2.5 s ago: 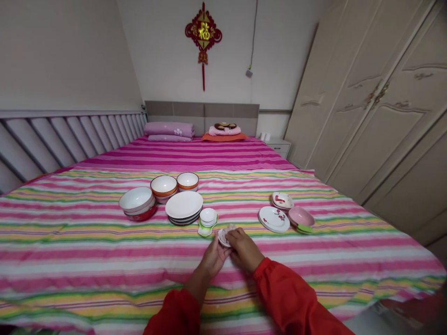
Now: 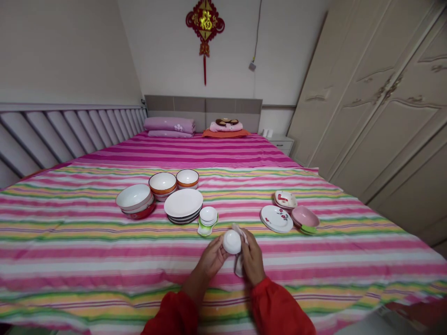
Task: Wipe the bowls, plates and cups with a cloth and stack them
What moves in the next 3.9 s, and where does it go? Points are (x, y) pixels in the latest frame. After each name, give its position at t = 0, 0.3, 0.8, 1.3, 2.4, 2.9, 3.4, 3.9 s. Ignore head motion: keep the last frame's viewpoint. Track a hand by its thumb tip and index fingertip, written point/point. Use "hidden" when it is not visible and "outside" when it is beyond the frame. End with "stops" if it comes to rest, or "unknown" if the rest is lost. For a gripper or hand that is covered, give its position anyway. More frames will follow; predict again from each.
small white dish: (232, 242) (231, 238) (229, 239) (234, 237) (223, 239) (222, 241) (223, 239) (239, 228)
pale grey cloth: (240, 251) (236, 247) (234, 246) (239, 260) (225, 247) (222, 248) (236, 269) (247, 258)
left hand: (223, 235)/(225, 233) (222, 233)/(223, 231) (226, 236)/(227, 235) (224, 233)/(227, 228) (217, 229)/(231, 229) (215, 229)/(230, 229) stops
right hand: (241, 237)/(238, 227) (241, 255)/(233, 243) (233, 227)/(229, 229) (243, 231)/(239, 230) (226, 252)/(216, 245) (223, 250)/(215, 247) (231, 238)/(235, 249) (245, 231)/(249, 242)

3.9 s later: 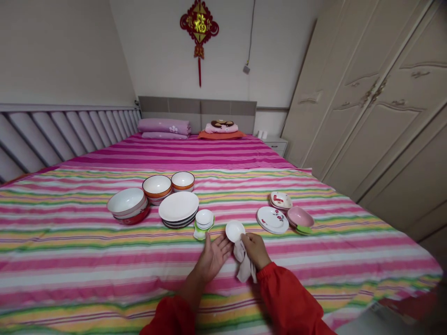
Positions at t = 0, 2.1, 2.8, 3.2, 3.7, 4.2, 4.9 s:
small white dish: (235, 231) (280, 199) stops
small white dish: (205, 217) (205, 217) (205, 216) (216, 216) (220, 240) stops
pale grey cloth: (244, 262) (253, 213) (220, 230) (231, 240) (238, 259) (225, 237) (227, 233)
right hand: (242, 234)/(246, 244) (246, 196)/(248, 199) (213, 215)/(213, 218) (223, 218)/(226, 224) (237, 228)/(241, 239) (223, 237)/(220, 231) (225, 246)/(218, 244)

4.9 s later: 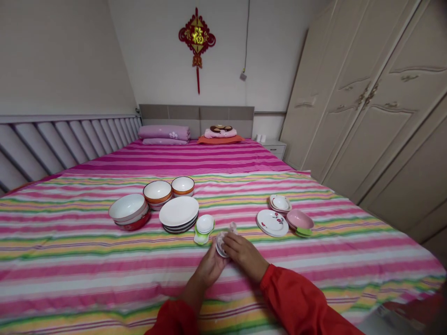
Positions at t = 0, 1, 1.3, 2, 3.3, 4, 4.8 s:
pale grey cloth: (228, 237) (224, 239) (224, 253) (247, 262) (237, 255) (228, 255) (231, 248)
left hand: (216, 237)/(224, 230) (214, 236)/(225, 230) (216, 235)/(229, 235) (223, 242)/(224, 234) (222, 242)/(222, 233) (225, 244)/(226, 240) (222, 242)/(222, 238)
right hand: (225, 250)/(219, 248) (227, 258)/(218, 242) (223, 258)/(220, 257) (241, 234)/(241, 232) (236, 238)/(234, 228) (225, 235)/(221, 236) (235, 255)/(225, 247)

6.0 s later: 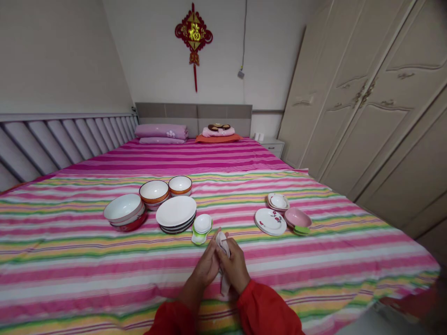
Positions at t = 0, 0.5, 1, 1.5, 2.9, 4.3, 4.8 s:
small white dish: (221, 243) (221, 245) (223, 244) (221, 244) (218, 242) (273, 199) (275, 200)
pale grey cloth: (224, 265) (236, 267) (226, 244) (222, 243) (219, 237) (277, 227) (269, 223)
left hand: (216, 238)/(219, 227) (213, 235)/(223, 230) (216, 235)/(223, 229) (214, 235)/(223, 229) (219, 242)/(221, 234) (218, 239)/(224, 237) (218, 239)/(224, 236)
right hand: (219, 245)/(218, 247) (226, 247)/(222, 244) (227, 250)/(224, 250) (222, 243)/(217, 240) (219, 241)/(214, 234) (276, 203)/(275, 207) unknown

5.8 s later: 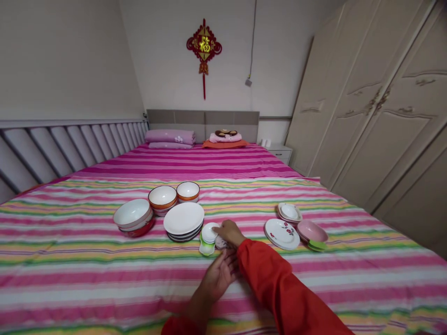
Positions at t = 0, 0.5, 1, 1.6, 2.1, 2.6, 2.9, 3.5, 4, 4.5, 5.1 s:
small white dish: (211, 231) (226, 228) (230, 258) (229, 259) (232, 262) (232, 260) (232, 259) (237, 250) (233, 250) (239, 252) (239, 251)
pale grey cloth: (222, 242) (235, 248) (242, 280) (256, 279) (237, 262) (238, 256) (238, 255) (253, 270) (237, 243) (250, 293) (251, 273)
left hand: (226, 248)/(234, 249) (223, 246)/(232, 248) (219, 245)/(230, 239) (219, 245)/(230, 238) (226, 248)/(231, 239) (226, 247)/(233, 239) (226, 247)/(233, 240) (232, 256)/(232, 249) (233, 258)/(234, 252) (230, 255)/(230, 246) (230, 255)/(229, 248)
right hand: (215, 229)/(220, 233) (233, 230)/(235, 236) (239, 252)/(247, 265) (232, 256)/(231, 256) (235, 271)/(231, 276) (234, 266)/(226, 261) (232, 275)/(227, 270) (253, 238)/(252, 242) (230, 253)/(223, 254) (254, 262)/(250, 261) (254, 235)/(250, 238)

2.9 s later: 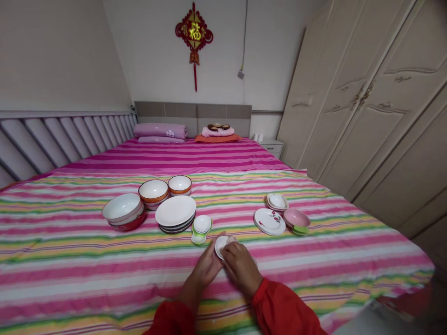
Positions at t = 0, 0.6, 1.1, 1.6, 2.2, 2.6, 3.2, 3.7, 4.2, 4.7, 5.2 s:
small white dish: (223, 247) (228, 238) (223, 239) (229, 240) (230, 240) (228, 240) (224, 239) (228, 239) (222, 242) (222, 247) (225, 245)
pale grey cloth: (228, 243) (242, 255) (227, 231) (239, 276) (240, 258) (230, 255) (226, 266) (235, 266) (220, 267) (230, 271) (220, 276)
left hand: (217, 236)/(224, 230) (223, 244)/(223, 238) (223, 245)/(225, 241) (221, 243)/(221, 235) (221, 243)/(220, 238) (222, 244)/(222, 238) (224, 245)/(224, 239) (222, 241)/(225, 234) (217, 239)/(227, 234) (219, 236)/(230, 238) (220, 236)/(232, 236)
right hand: (222, 261)/(218, 257) (242, 227)/(242, 230) (220, 241)/(214, 242) (243, 248)/(239, 247) (243, 224)/(240, 226) (231, 248)/(223, 239) (221, 245)/(215, 238) (236, 233)/(232, 237) (221, 255)/(216, 250) (225, 242)/(219, 244) (224, 251)/(221, 258)

